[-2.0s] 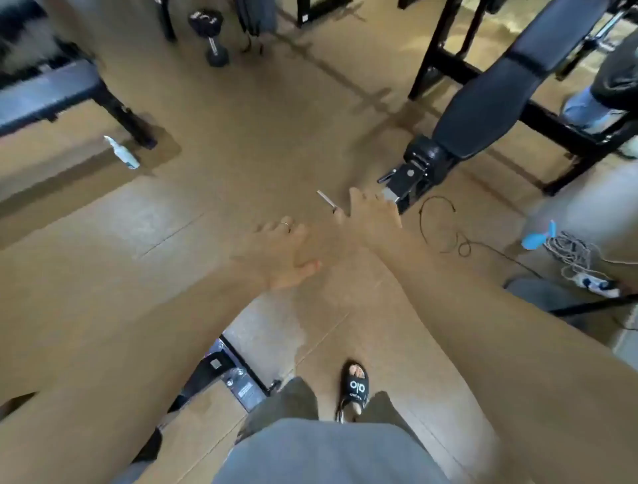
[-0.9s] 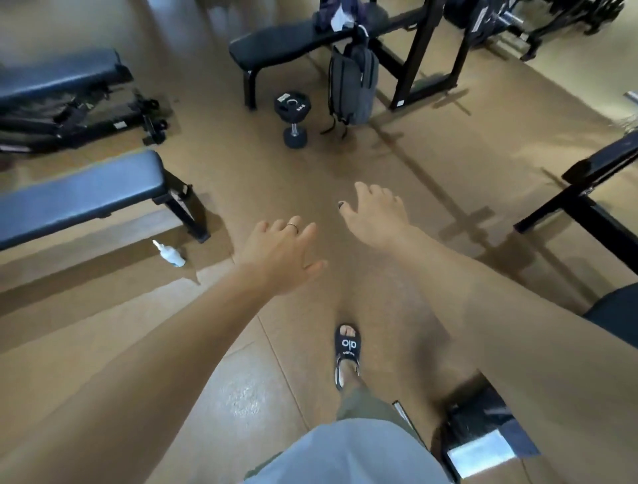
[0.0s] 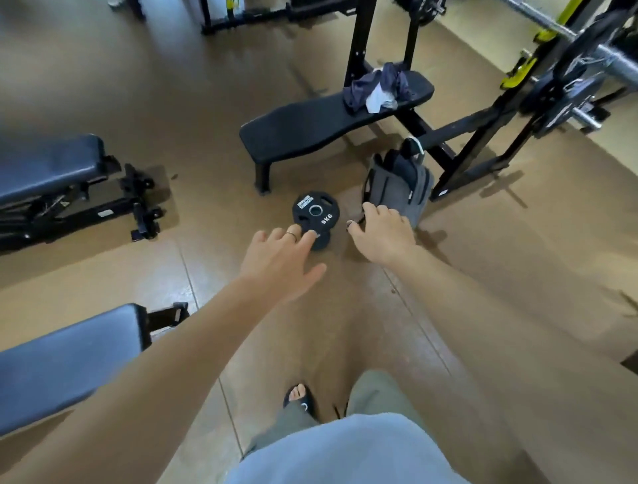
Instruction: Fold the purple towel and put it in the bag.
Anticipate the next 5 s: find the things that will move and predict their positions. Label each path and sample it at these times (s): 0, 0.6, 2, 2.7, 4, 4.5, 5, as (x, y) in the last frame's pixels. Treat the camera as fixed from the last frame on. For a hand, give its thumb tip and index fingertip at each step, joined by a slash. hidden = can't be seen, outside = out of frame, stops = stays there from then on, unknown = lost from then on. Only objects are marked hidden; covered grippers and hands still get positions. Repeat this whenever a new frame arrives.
purple towel: (359, 92) (359, 92) (359, 92) (340, 97) (316, 113) (311, 109) (311, 121)
left hand: (325, 263)/(311, 235) (322, 82)/(311, 74) (316, 91)/(314, 84) (310, 105)/(306, 99) (292, 124)/(288, 113) (299, 109)/(299, 113) (303, 111)/(303, 110)
right hand: (352, 221)/(366, 211) (330, 71)/(339, 69) (336, 96)/(341, 95) (314, 112)/(313, 110) (313, 115)/(318, 113) (291, 120)/(289, 116) (321, 110)/(326, 111)

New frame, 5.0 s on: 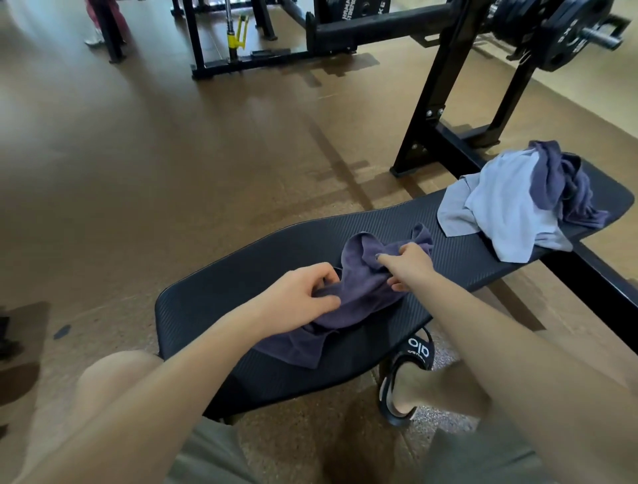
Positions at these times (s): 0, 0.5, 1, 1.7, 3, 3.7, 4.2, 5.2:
purple towel: (354, 289) (348, 280) (321, 278) (296, 313) (295, 327) (270, 337) (268, 333) (293, 309)
left hand: (337, 297)/(336, 295) (285, 299)/(295, 289) (186, 280)/(181, 285) (287, 264)/(284, 255) (248, 260)/(263, 264) (219, 253)/(224, 256) (194, 257)/(205, 256) (204, 245)/(210, 247)
right hand: (380, 256)/(393, 255) (411, 202)/(411, 203) (462, 203)/(460, 201) (310, 259)/(325, 273) (322, 294)/(322, 292) (338, 345)/(342, 340) (337, 356)/(344, 350) (368, 274)/(381, 288)

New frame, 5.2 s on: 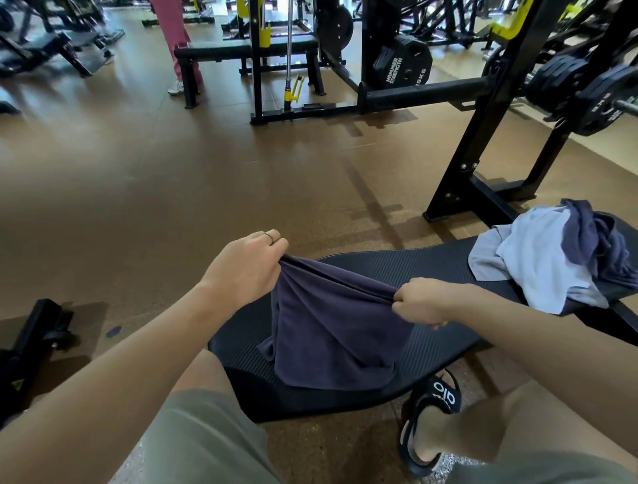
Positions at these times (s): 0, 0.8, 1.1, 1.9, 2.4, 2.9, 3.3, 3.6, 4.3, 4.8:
purple towel: (334, 324) (331, 334) (333, 327) (347, 285) (354, 250) (355, 239) (355, 263) (355, 262) (325, 302) (341, 297)
left hand: (266, 262)/(271, 264) (262, 277)/(262, 279) (259, 272)/(260, 276) (260, 253)/(261, 255) (260, 208)/(262, 206) (265, 198)/(269, 193) (276, 215)/(288, 217) (275, 220)/(280, 220) (341, 229)/(328, 209) (327, 271)/(320, 255)
right hand: (401, 303)/(412, 318) (395, 310)/(397, 319) (385, 291)/(391, 299) (425, 235)/(434, 237) (435, 178)/(449, 188) (446, 182)/(452, 187) (455, 203)/(457, 207) (454, 209)/(456, 213) (352, 239)/(334, 218) (354, 212)/(348, 213)

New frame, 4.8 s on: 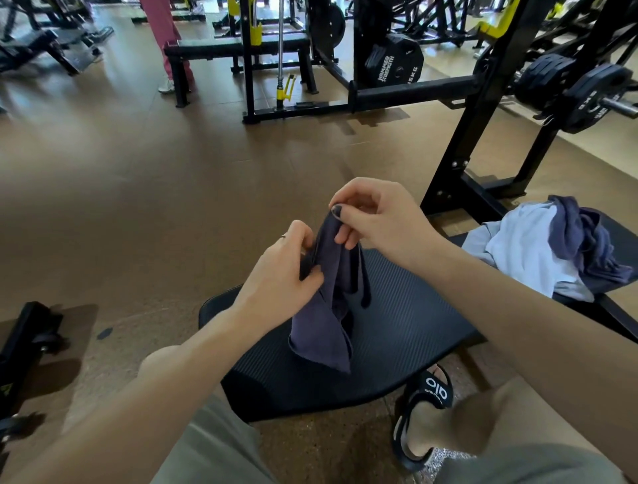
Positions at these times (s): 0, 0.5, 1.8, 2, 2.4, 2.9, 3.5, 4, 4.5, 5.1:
purple towel: (329, 294) (342, 270) (351, 261) (354, 257) (357, 253) (356, 255) (356, 257) (354, 257) (355, 235) (352, 226)
left hand: (315, 269)/(308, 253) (275, 266)/(280, 264) (268, 232)/(270, 239) (266, 234)/(277, 233) (264, 236)/(268, 238) (257, 240)/(265, 236) (265, 240)/(271, 237) (260, 239)/(260, 237) (255, 205)/(254, 196) (260, 181)/(268, 175)
right hand: (341, 210)/(335, 211) (390, 185)/(382, 187) (445, 193)/(438, 196) (449, 192)/(442, 194) (451, 187)/(444, 189) (449, 191)/(443, 189) (454, 196)/(446, 196) (448, 194)/(442, 195) (465, 173)/(458, 172) (439, 162)/(437, 161)

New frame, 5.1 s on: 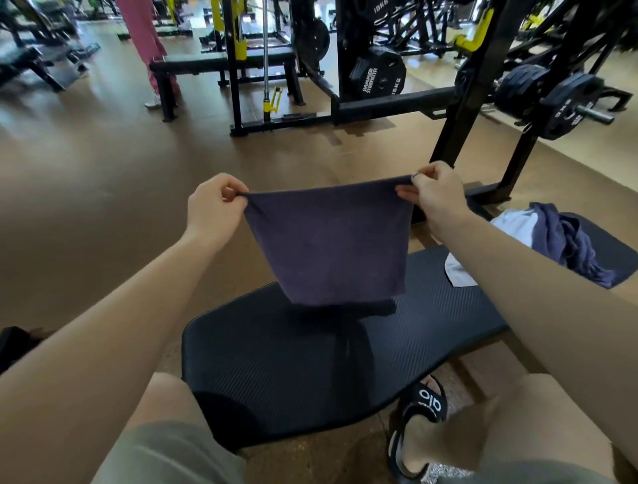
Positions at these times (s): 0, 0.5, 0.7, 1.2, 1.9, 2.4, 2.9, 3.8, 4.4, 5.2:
purple towel: (334, 242) (330, 307) (331, 328) (330, 328) (325, 329) (319, 330) (318, 331) (326, 330) (328, 330) (326, 324)
left hand: (239, 200)/(247, 194) (256, 362)/(265, 359) (262, 397)/(272, 397) (289, 312)/(292, 293) (272, 291)/(278, 287) (244, 287)/(248, 283) (259, 286)/(252, 279) (301, 318)/(291, 292) (318, 359)/(309, 315) (297, 409)/(304, 395)
right hand: (418, 176)/(416, 175) (414, 334)/(411, 334) (413, 366)/(413, 369) (379, 327)/(379, 321) (349, 313)/(355, 291) (349, 311)/(354, 289) (350, 313)/(354, 289) (310, 318)/(307, 293) (337, 290)/(336, 271) (369, 388)/(375, 378)

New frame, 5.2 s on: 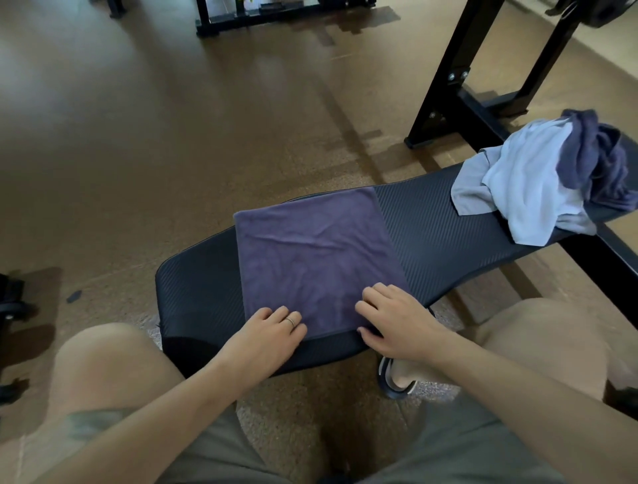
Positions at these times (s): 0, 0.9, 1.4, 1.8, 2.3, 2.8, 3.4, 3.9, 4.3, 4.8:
purple towel: (314, 261) (318, 263) (318, 263) (317, 264) (320, 268) (319, 271) (316, 270) (319, 266) (301, 264) (281, 286)
left hand: (286, 348)/(293, 334) (322, 336)/(326, 325) (321, 339)/(336, 317) (332, 317)/(328, 309) (315, 252)/(301, 221) (295, 246)/(279, 220) (416, 321)/(408, 299) (410, 299)/(407, 290) (324, 301)/(324, 295) (266, 346)/(270, 347)
right hand: (361, 327)/(368, 317) (356, 333)/(353, 332) (351, 330)/(343, 316) (342, 333)/(338, 295) (327, 245)/(331, 215) (355, 207)/(359, 188) (374, 192)/(372, 188) (375, 190)/(374, 190) (352, 174)/(343, 163) (251, 216)/(246, 220)

